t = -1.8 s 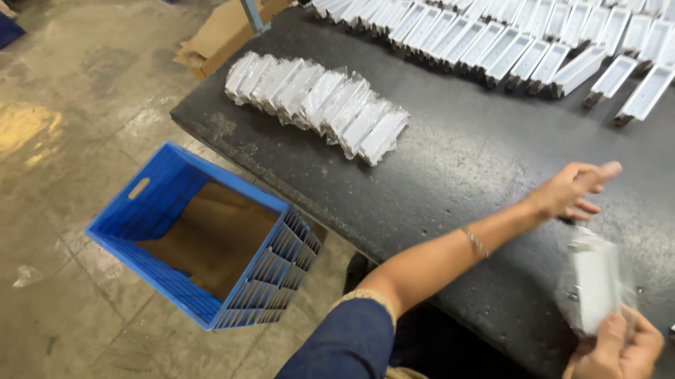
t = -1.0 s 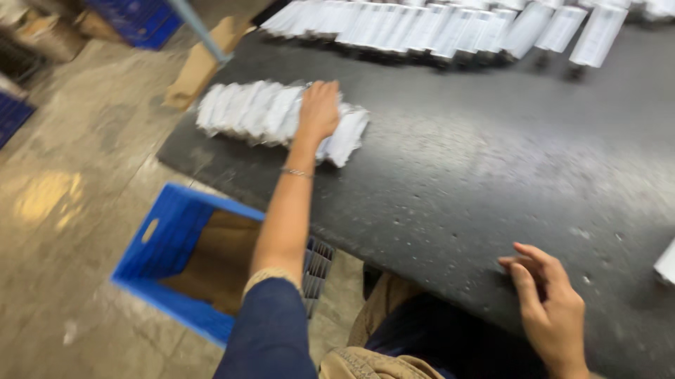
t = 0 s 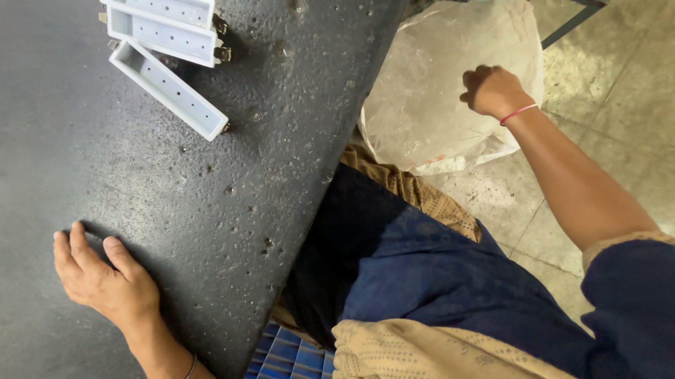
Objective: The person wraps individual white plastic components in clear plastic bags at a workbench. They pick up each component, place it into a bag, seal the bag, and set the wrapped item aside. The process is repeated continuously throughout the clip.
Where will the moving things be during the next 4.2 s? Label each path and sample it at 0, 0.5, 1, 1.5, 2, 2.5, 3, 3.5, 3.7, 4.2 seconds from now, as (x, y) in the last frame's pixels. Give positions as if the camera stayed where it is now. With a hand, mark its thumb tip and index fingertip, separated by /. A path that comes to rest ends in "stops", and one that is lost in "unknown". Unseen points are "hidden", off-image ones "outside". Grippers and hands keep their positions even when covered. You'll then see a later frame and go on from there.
clear plastic bag: hidden hidden (482, 78) (57, 219) (2, 187) outside outside (10, 176) outside outside
left hand: (114, 244)/(79, 231) (101, 239)/(66, 225) (130, 223)/(103, 230) (15, 239)/(7, 217) outside outside outside outside outside outside
right hand: (454, 100)/(462, 86) (397, 106)/(391, 106) (474, 49)/(460, 37) (10, 207)/outside outside outside outside (40, 160)/outside (39, 167)/outside (60, 7)/outside

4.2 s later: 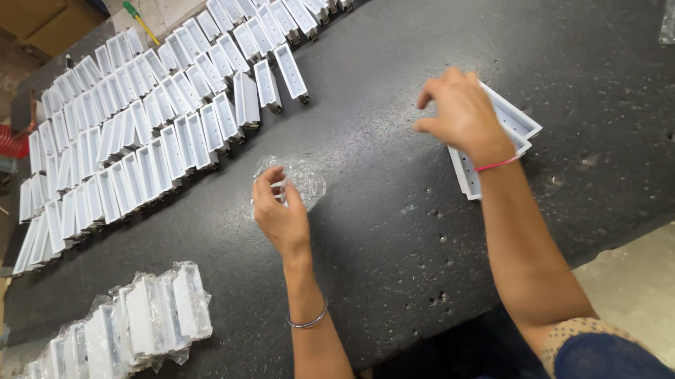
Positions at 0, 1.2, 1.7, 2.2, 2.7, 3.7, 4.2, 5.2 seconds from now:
clear plastic bag: (295, 184) (286, 177) (314, 175) (308, 177) (304, 187) (361, 238) (332, 214) (340, 193)
white plastic component: (464, 172) (378, 144) (335, 161) (309, 172) (307, 180) (351, 239) (349, 211) (349, 198)
left hand: (289, 184)/(282, 170) (303, 195)/(292, 155) (351, 189)/(343, 145) (346, 186)/(323, 145) (351, 186)/(326, 148) (356, 195)/(348, 189) (279, 187)/(289, 194) (331, 181)/(323, 172)
right hand: (414, 130)/(421, 109) (394, 162)/(391, 136) (347, 160)/(342, 157) (352, 178)/(348, 167) (336, 203)/(332, 192) (349, 186)/(339, 179) (345, 201)/(336, 195) (348, 186)/(337, 179)

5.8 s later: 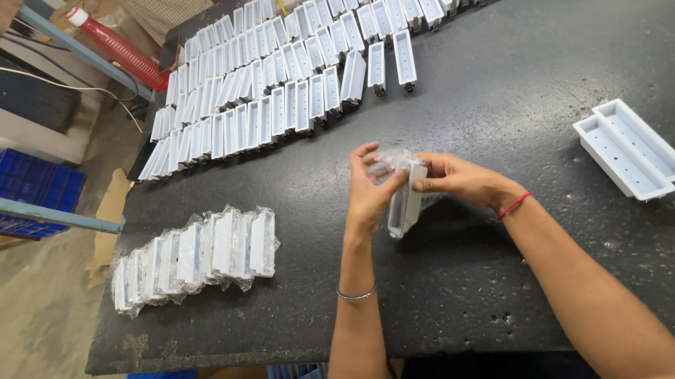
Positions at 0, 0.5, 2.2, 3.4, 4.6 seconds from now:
clear plastic bag: (401, 184) (406, 159) (416, 169) (466, 160) (303, 263)
white plastic component: (406, 198) (407, 167) (417, 169) (466, 161) (304, 265)
left hand: (407, 172)/(377, 147) (408, 165)/(385, 143) (400, 167)/(409, 137) (479, 156)/(472, 133) (414, 204)/(400, 183)
right hand: (415, 185)/(396, 170) (421, 164)/(416, 133) (416, 148)/(407, 143) (487, 129)/(477, 131) (486, 167)/(478, 168)

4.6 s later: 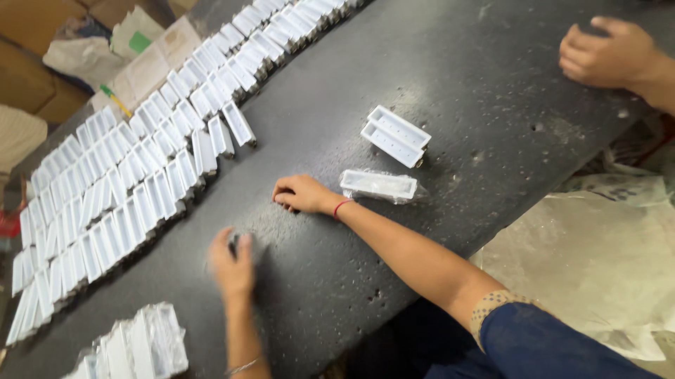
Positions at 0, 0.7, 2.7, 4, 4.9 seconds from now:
white component in clear bag: (379, 185) (379, 185) (102, 306) hidden hidden
left hand: (245, 244)/(228, 233) (250, 215)/(237, 203) (114, 315)/(71, 320) (292, 196)/(284, 184) (273, 201)/(273, 193)
right hand: (278, 198)/(276, 200) (308, 195)/(298, 178) (328, 103)/(320, 100) (285, 152)/(285, 158) (529, 214)/(519, 215)

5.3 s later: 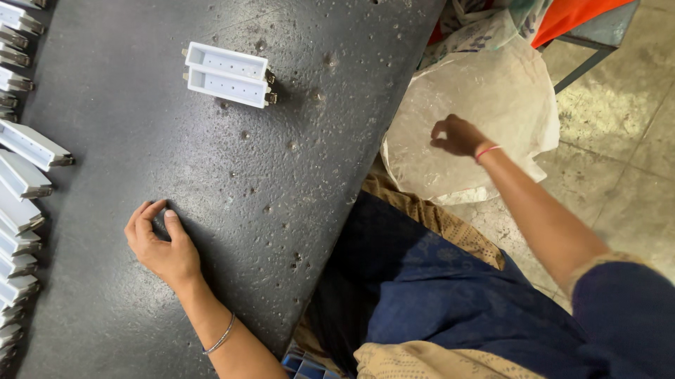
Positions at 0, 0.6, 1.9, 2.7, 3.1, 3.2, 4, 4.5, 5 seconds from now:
clear plastic bag: hidden hidden (117, 227) (114, 188) (107, 179) (111, 178) (115, 196) (116, 202) (140, 209)
left hand: (169, 214)/(163, 205) (177, 228)/(169, 218) (115, 246)/(123, 244) (83, 208)/(84, 205) (92, 206)/(98, 211) (90, 210)/(99, 215) (98, 225)/(106, 225) (87, 238)/(110, 244) (89, 227)/(106, 232)
right hand: (432, 143)/(433, 139) (427, 138)/(426, 134) (141, 204)/(143, 195) (144, 165)/(143, 159) (147, 193)/(95, 151) (149, 189)/(100, 148) (148, 200)/(93, 162) (149, 197)/(94, 159) (166, 199)/(105, 177)

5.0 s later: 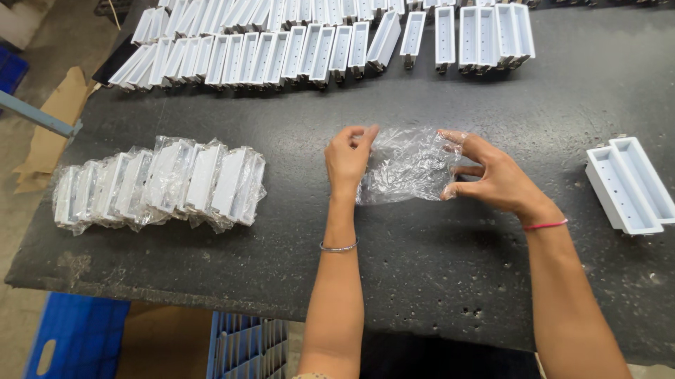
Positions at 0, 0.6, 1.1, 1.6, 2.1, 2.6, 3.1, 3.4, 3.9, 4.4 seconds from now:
clear plastic bag: (406, 164) (379, 172) (399, 170) (414, 136) (414, 134) (403, 142) (402, 136) (398, 138) (413, 132) (417, 150)
white plastic component: (622, 191) (622, 191) (622, 191) (622, 191) (622, 170) (597, 148) (578, 146) (520, 150) (471, 171) (466, 159)
white plastic component: (644, 181) (644, 181) (644, 181) (644, 181) (644, 181) (644, 181) (603, 132) (603, 155) stops
left hand: (367, 125)/(358, 134) (328, 125)/(322, 132) (347, 113)/(338, 119) (447, 174)/(447, 137) (442, 165)/(438, 150) (435, 169)/(427, 159) (431, 153)/(423, 153) (420, 140)/(415, 141) (438, 140)/(434, 138) (464, 156)/(463, 148)
right hand: (441, 195)/(439, 133) (439, 178)/(459, 116) (448, 156)/(456, 134) (523, 135)/(549, 108) (583, 161)/(631, 121) (568, 150)/(600, 113) (572, 157)/(585, 135) (514, 169)/(527, 145) (481, 167)/(475, 172) (485, 160)/(465, 155)

